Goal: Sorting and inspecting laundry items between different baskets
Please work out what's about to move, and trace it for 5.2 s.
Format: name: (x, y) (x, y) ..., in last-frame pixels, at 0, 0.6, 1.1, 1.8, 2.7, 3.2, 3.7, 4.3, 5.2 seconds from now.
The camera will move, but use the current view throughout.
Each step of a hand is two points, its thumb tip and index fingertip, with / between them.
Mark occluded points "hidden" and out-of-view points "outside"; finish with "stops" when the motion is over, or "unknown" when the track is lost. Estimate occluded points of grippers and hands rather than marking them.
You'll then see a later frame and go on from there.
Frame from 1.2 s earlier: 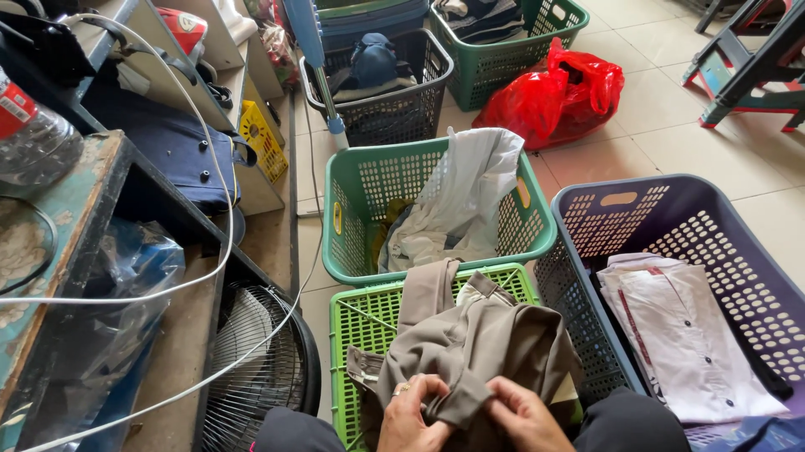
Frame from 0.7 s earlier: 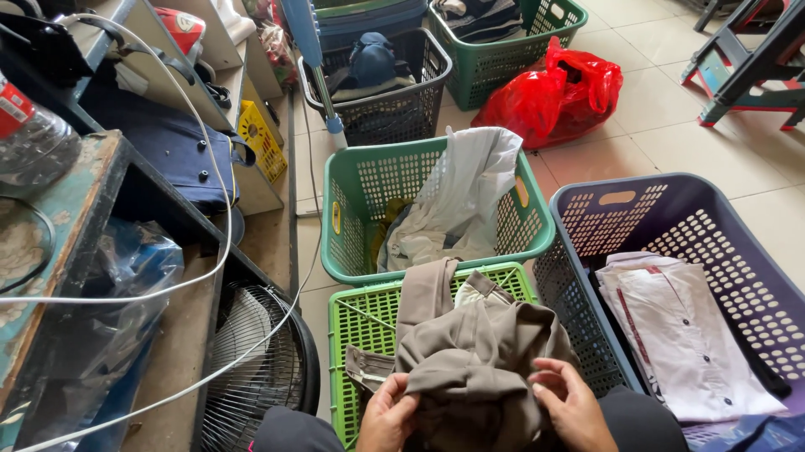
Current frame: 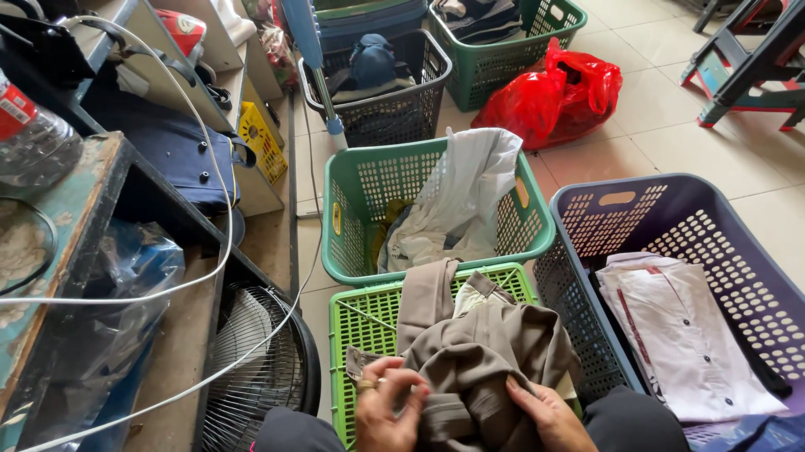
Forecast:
taupe brown trousers: (475, 357) (478, 359) (473, 356) (468, 359) (470, 359) (475, 360) (502, 344) (500, 343) (472, 356)
left hand: (430, 393)/(424, 389) (405, 409)/(407, 393) (379, 418)/(391, 401) (371, 376)/(375, 360) (376, 396)/(376, 378) (418, 403)/(416, 389) (412, 408)/(408, 381) outside (373, 345)/(383, 334)
right hand: (512, 386)/(492, 385) (511, 389)/(525, 366) (489, 413)/(492, 410) (522, 359)/(521, 362) (528, 415)/(542, 393) (556, 414)/(544, 396) (758, 348)/(753, 351) (472, 400)/(486, 355) (533, 314)/(534, 330)

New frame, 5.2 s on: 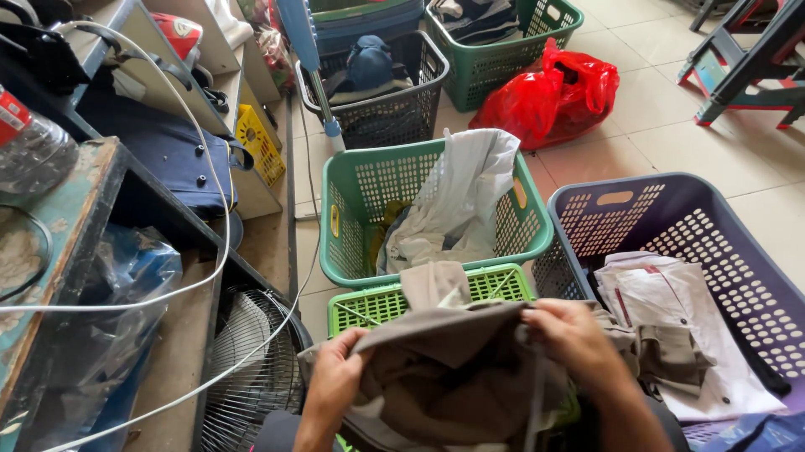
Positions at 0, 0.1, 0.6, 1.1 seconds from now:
taupe brown trousers: (468, 358) (468, 354) (485, 345) (480, 345)
left hand: (369, 348)/(379, 337) (367, 347)/(359, 327) (413, 362)/(416, 352) (401, 388)/(399, 384)
right hand: (529, 315)/(530, 332) (497, 318)/(491, 331) (452, 376)/(463, 357) (446, 373)/(468, 367)

